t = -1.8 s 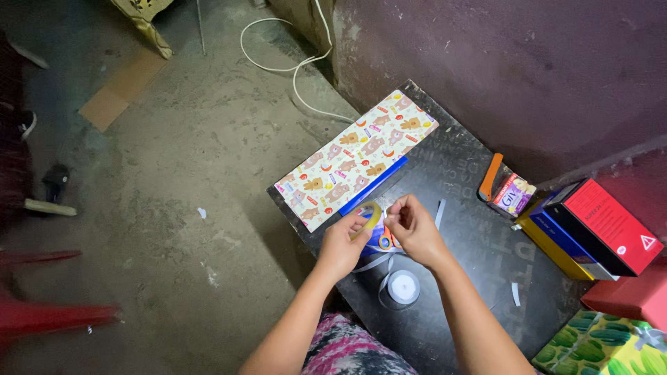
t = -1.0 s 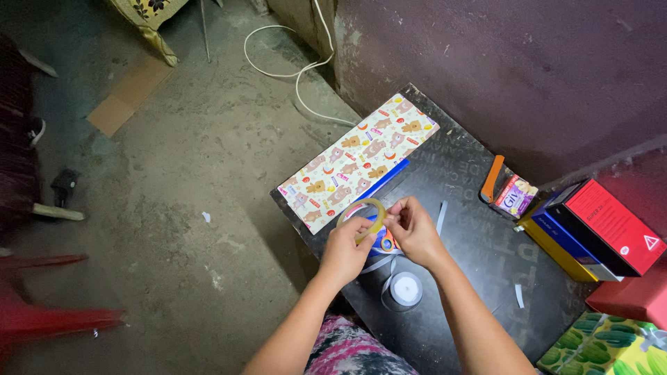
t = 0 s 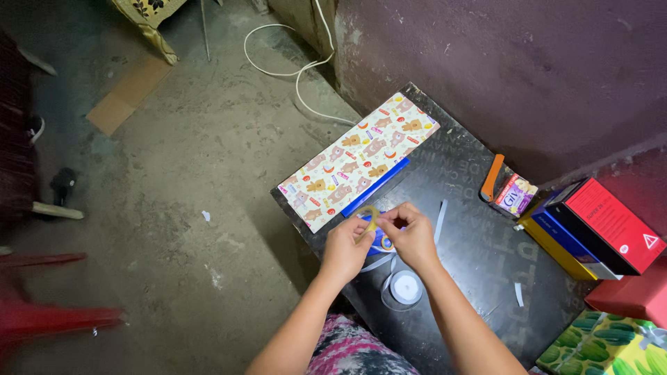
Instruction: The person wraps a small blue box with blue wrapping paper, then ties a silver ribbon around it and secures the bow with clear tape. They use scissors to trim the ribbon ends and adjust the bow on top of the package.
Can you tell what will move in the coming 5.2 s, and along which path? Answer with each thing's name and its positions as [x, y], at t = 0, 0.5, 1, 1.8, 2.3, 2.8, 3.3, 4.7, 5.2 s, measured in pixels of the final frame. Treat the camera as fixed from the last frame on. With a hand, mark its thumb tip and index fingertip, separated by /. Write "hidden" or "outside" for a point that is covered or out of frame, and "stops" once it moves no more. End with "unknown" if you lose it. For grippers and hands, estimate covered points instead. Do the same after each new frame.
yellowish clear tape roll: [368, 219] [371, 231] [369, 246] [373, 251] [381, 253] [397, 234] [407, 209] [441, 254] [460, 281]
orange-handled scissors: [387, 241] [387, 241] [387, 241] [387, 241] [387, 241] [398, 238] [405, 237] [467, 292] [484, 323]
left hand: [373, 233]/[370, 228] [375, 231]/[365, 220] [375, 239]/[374, 226] [380, 239]/[381, 220] [388, 237]/[390, 218] [399, 224]/[405, 204] [411, 206]/[428, 187] [446, 253]/[475, 250] [468, 282]/[500, 282]
right hand: [379, 220]/[383, 221] [380, 218]/[382, 218] [385, 212]/[387, 213] [386, 208]/[387, 208] [393, 205]/[392, 204] [398, 240]/[406, 242] [397, 247]/[406, 251] [450, 317]/[469, 315] [467, 346]/[486, 348]

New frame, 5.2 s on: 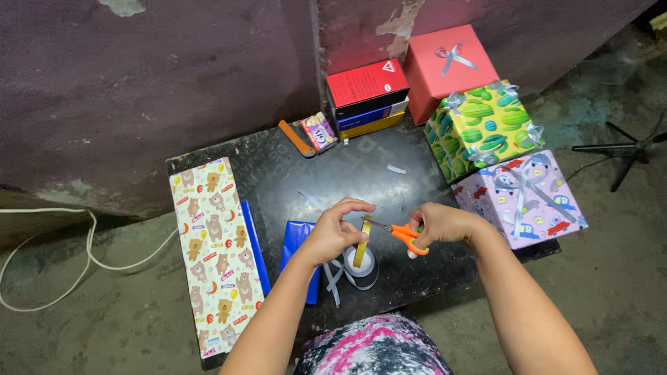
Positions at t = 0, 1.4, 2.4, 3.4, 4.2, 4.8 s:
yellowish clear tape roll: [362, 243] [429, 215] [413, 227] stops
orange-handled scissors: [401, 233] [447, 216] [423, 228] stops
small piece of clear tape: hidden hidden hidden [358, 181] [458, 171] [502, 179]
left hand: [364, 238]/[373, 211] [423, 209]/[423, 186] [431, 187]/[423, 176] [364, 191]/[362, 192] [458, 175]/[453, 179] [488, 195]/[491, 189]
right hand: [414, 256]/[420, 238] [442, 226]/[453, 231] [436, 191]/[433, 194] [367, 180]/[365, 175] [465, 165]/[466, 164] [512, 180]/[513, 174]

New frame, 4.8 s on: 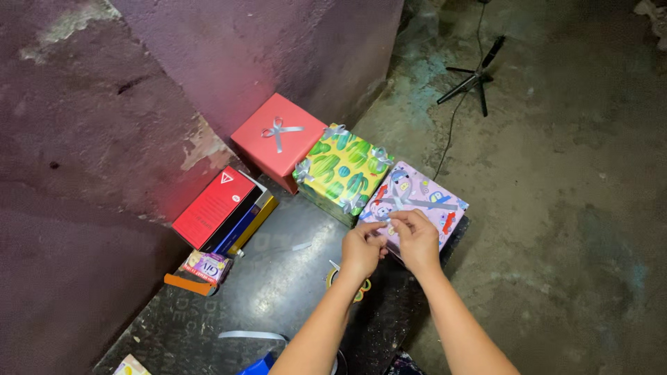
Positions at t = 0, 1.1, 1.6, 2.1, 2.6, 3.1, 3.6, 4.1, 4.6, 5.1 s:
white tape roll: outside outside outside outside outside outside outside outside outside [195, 321]
small piece of clear tape: [387, 222] [376, 226] [314, 249] [267, 296] [259, 329] [249, 363] outside outside hidden hidden
left hand: [386, 238]/[386, 230] [376, 230]/[377, 232] [314, 253]/[314, 249] [268, 298]/[270, 297] [264, 330]/[260, 326] [266, 360]/[251, 361] outside outside outside outside/[204, 371]
right hand: [393, 223]/[390, 218] [382, 226]/[381, 223] [314, 246]/[310, 240] [264, 291]/[263, 288] [258, 326]/[256, 325] [255, 355]/[247, 353] outside outside outside/[254, 367] [205, 316]/[210, 308]

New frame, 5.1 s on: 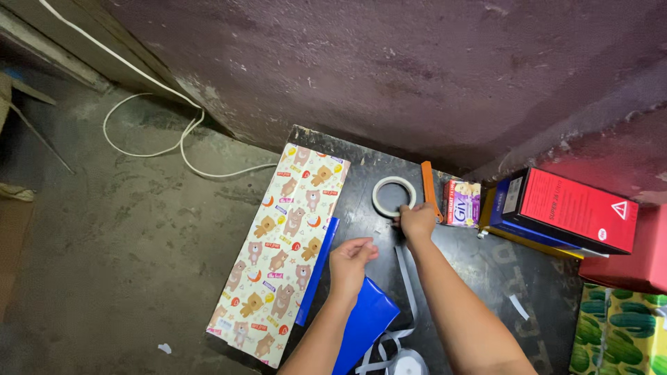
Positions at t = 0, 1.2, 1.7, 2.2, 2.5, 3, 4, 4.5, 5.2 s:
small blue wrapped box: [364, 321] [364, 321] [364, 321] [364, 321] [364, 321] [364, 321] [357, 333] [360, 345] outside
silver ribbon bow: [375, 359] [375, 359] [375, 359] [375, 359] [375, 359] [375, 359] [375, 359] [383, 359] outside
small piece of clear tape: hidden [362, 287] [369, 334] hidden hidden hidden hidden hidden hidden
left hand: [369, 243]/[371, 239] [362, 291]/[362, 289] [367, 336]/[364, 329] [418, 362]/[414, 359] outside/[451, 350] outside/[460, 355] [364, 350]/[348, 309] [369, 364]/[354, 316] outside/[383, 364]
right hand: [402, 206]/[412, 209] [367, 288]/[366, 281] [373, 335]/[377, 330] [454, 355]/[451, 344] [493, 370]/[486, 365] [491, 374]/[487, 367] [398, 350]/[406, 343] [390, 358]/[405, 349] outside

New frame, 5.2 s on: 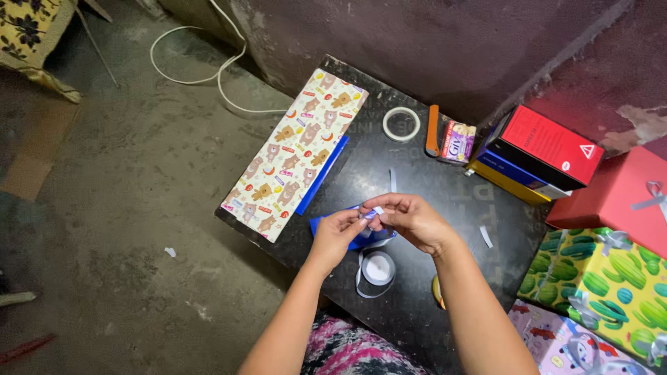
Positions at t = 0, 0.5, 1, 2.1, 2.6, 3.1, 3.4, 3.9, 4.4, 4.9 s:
silver ribbon bow: [372, 214] [363, 223] [362, 240] [353, 233] [362, 245] [368, 226] [365, 210] [348, 213] [355, 209] [357, 212]
left hand: [366, 221]/[370, 213] [352, 229]/[358, 230] [354, 231]/[364, 233] [352, 249]/[354, 214] [342, 254]/[356, 246] [340, 261]/[342, 261] [342, 258]/[342, 256] [343, 213]/[339, 213] [353, 217]/[348, 218] [355, 216]/[346, 213]
right hand: [379, 218]/[367, 207] [377, 221]/[376, 202] [371, 243]/[366, 226] [365, 252]/[358, 250] [371, 257]/[366, 243] [384, 215]/[384, 212] [390, 209]/[379, 192] [353, 218]/[356, 197] [363, 209]/[372, 191] [376, 201]/[372, 208]

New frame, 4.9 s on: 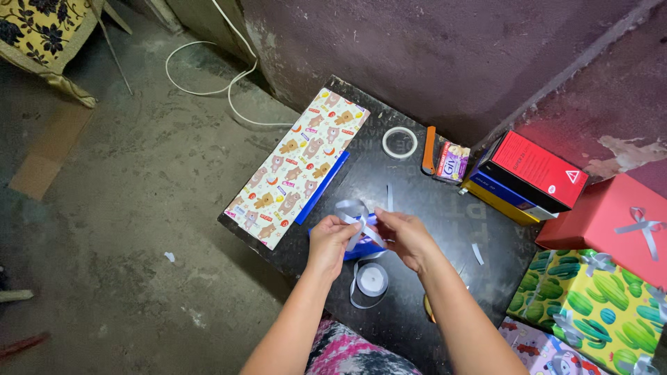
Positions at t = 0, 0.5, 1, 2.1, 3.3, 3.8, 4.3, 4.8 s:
silver ribbon bow: [360, 221] [355, 222] [355, 227] [359, 236] [341, 232] stops
left hand: [357, 225]/[349, 221] [355, 229]/[348, 225] [354, 238]/[347, 233] [353, 252]/[349, 251] [337, 234]/[336, 237] [338, 235]/[339, 234] [335, 234]/[322, 227] [336, 233]/[316, 221]
right hand: [378, 211]/[374, 218] [367, 232]/[367, 226] [361, 241]/[364, 234] [368, 216]/[367, 208] [346, 226]/[341, 221] [345, 232]/[345, 216] [348, 230]/[350, 215] [352, 234]/[348, 212]

